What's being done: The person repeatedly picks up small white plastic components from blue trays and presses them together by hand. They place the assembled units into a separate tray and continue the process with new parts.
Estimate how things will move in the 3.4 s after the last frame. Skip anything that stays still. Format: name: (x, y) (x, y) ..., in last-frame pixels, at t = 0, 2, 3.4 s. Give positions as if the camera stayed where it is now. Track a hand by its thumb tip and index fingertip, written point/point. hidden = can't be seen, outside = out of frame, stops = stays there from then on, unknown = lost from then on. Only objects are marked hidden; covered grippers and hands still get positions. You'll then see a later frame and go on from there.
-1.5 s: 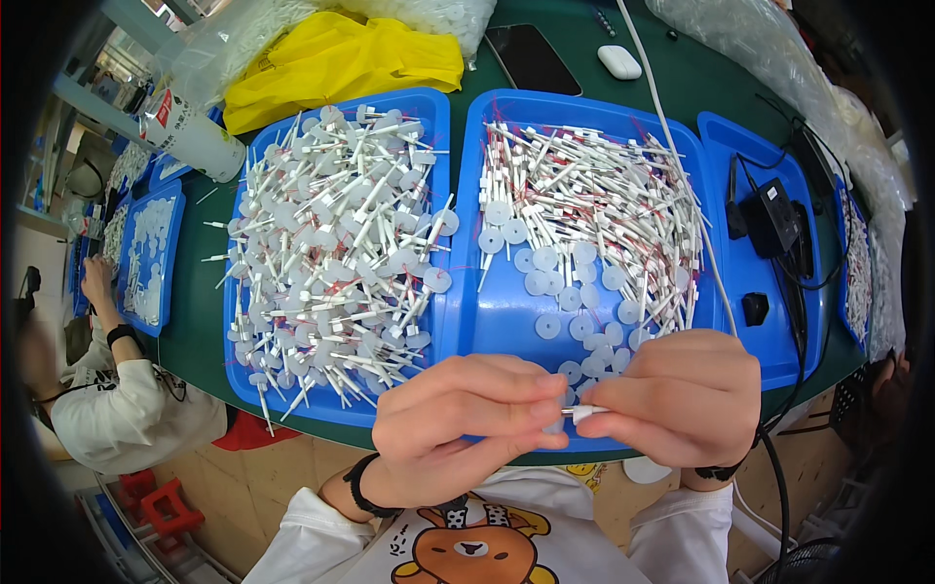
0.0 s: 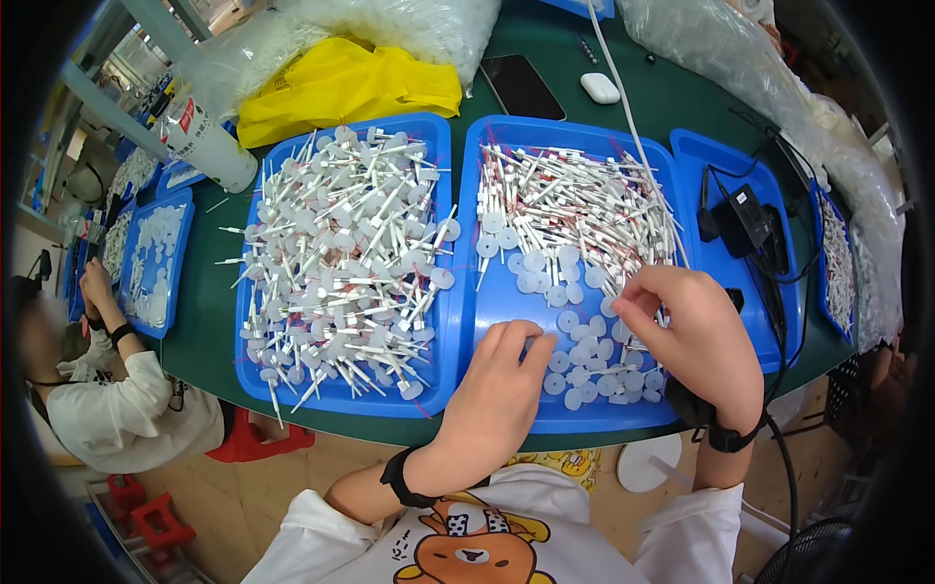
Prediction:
left hand: (538, 368)/(552, 337) (531, 389)/(544, 351) (413, 405)/(402, 386)
right hand: (622, 307)/(634, 306) (584, 410)/(564, 366) (716, 53)/(715, 69)

